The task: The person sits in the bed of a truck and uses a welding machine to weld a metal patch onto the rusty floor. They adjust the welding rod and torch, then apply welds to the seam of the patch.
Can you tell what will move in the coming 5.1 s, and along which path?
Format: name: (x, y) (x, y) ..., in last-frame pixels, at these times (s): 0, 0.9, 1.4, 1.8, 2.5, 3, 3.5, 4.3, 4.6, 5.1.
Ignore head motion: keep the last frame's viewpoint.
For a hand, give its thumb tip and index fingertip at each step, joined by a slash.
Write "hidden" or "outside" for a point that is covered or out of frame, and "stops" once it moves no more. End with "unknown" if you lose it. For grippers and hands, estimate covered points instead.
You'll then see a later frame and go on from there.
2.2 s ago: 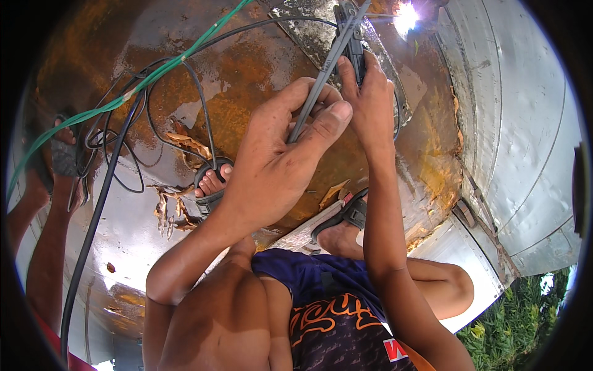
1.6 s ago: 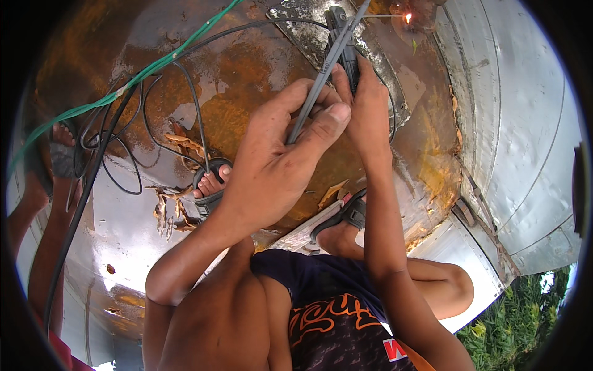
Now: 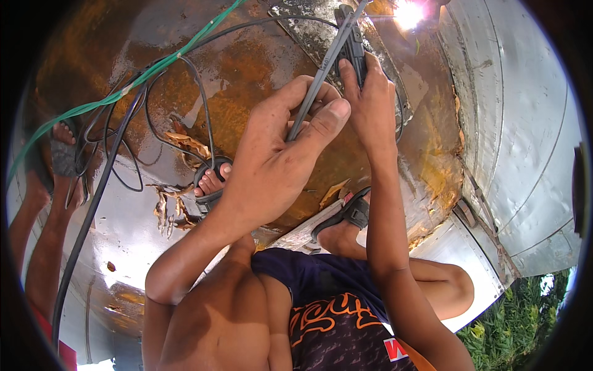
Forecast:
left hand: (346, 106)/(336, 120) (343, 112)/(337, 112) (344, 106)/(334, 119) (349, 107)/(344, 109) (346, 106)/(337, 121) stops
right hand: (347, 62)/(358, 63) (349, 64)/(361, 68) (348, 61)/(361, 63) (334, 70)/(349, 69) (345, 66)/(359, 69) (346, 66)/(360, 68) (347, 66)/(360, 66) (348, 64)/(361, 67) (348, 64)/(361, 68) (335, 70)/(352, 64)

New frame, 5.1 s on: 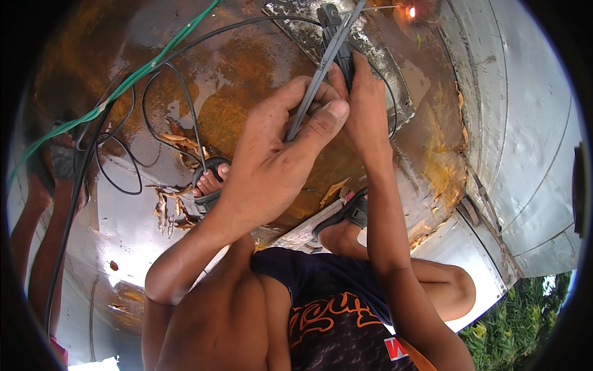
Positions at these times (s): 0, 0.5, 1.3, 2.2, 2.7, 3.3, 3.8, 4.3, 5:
black electrode holder with rod: (339, 46) (351, 47) (353, 47) (356, 52) (356, 51) (343, 55) (362, 51) (363, 49) (358, 50)
right hand: (332, 67)/(349, 60) (347, 66)/(360, 62) (351, 62)/(362, 60) (353, 71)/(367, 65) (354, 68)/(369, 62) (341, 76)/(358, 65) (358, 70)/(372, 62) (361, 68)/(374, 61) (354, 70)/(368, 64)

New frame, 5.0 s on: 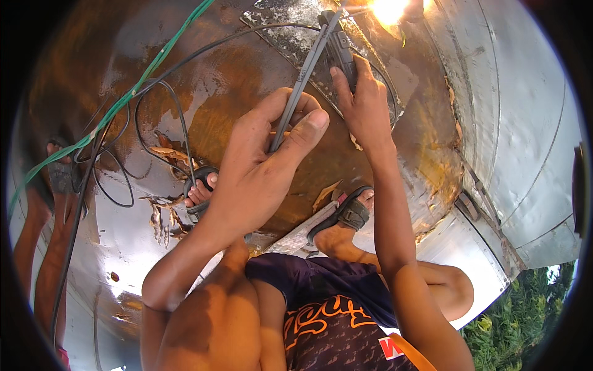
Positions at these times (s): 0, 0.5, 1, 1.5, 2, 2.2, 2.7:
black electrode holder with rod: (339, 51) (426, 134) (449, 141) (442, 100) (438, 88) stops
bunch of gray welding rods: (302, 79) (468, 80) (548, 228) (431, 150) (407, 151) (409, 154) (412, 157)
left hand: (324, 114)/(316, 129) (449, 235)/(387, 182) (524, 302)/(508, 294) (445, 191)/(413, 172) (427, 195)/(392, 178) (427, 198)/(394, 180) (428, 201)/(397, 187)
right hand: (337, 72)/(351, 64) (425, 173)/(429, 141) (460, 153)/(447, 130) (442, 106)/(430, 97) (438, 96)/(428, 84) stops

